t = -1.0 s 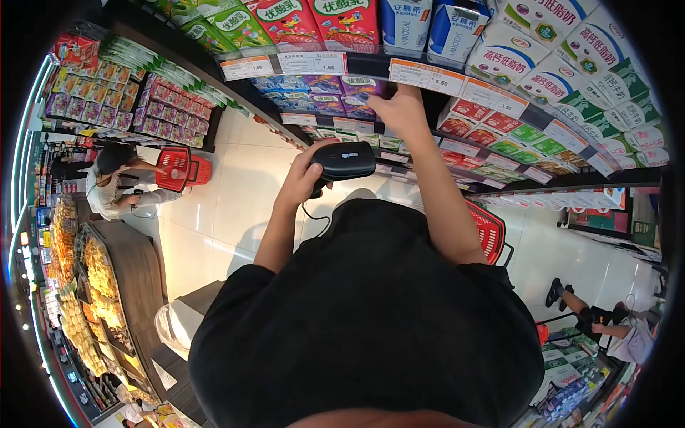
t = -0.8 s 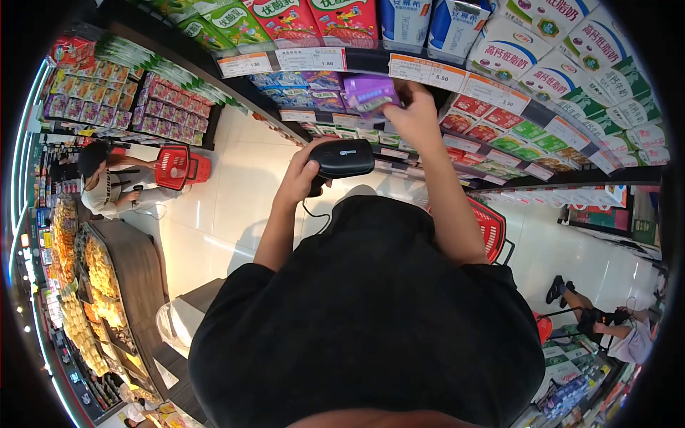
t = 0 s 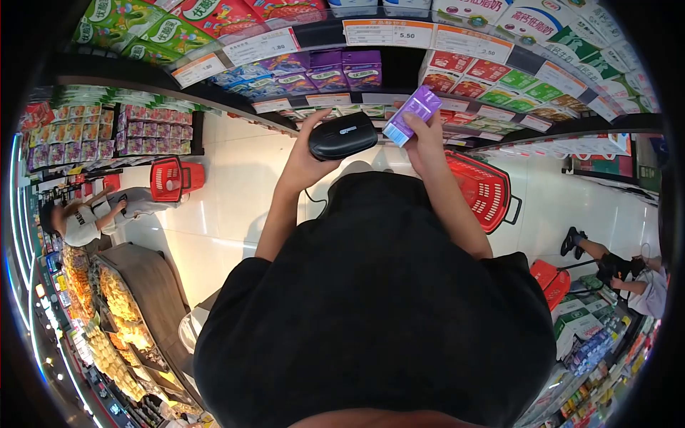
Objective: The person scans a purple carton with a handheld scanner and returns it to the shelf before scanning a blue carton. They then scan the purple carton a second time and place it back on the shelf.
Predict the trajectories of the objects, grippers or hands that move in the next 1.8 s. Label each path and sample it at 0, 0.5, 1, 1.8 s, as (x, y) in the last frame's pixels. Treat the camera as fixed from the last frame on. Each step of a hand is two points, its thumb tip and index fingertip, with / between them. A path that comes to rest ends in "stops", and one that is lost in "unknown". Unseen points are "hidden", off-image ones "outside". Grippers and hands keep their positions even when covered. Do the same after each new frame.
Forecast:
right hand: (406, 113)/(412, 98) (397, 111)/(424, 97) stops

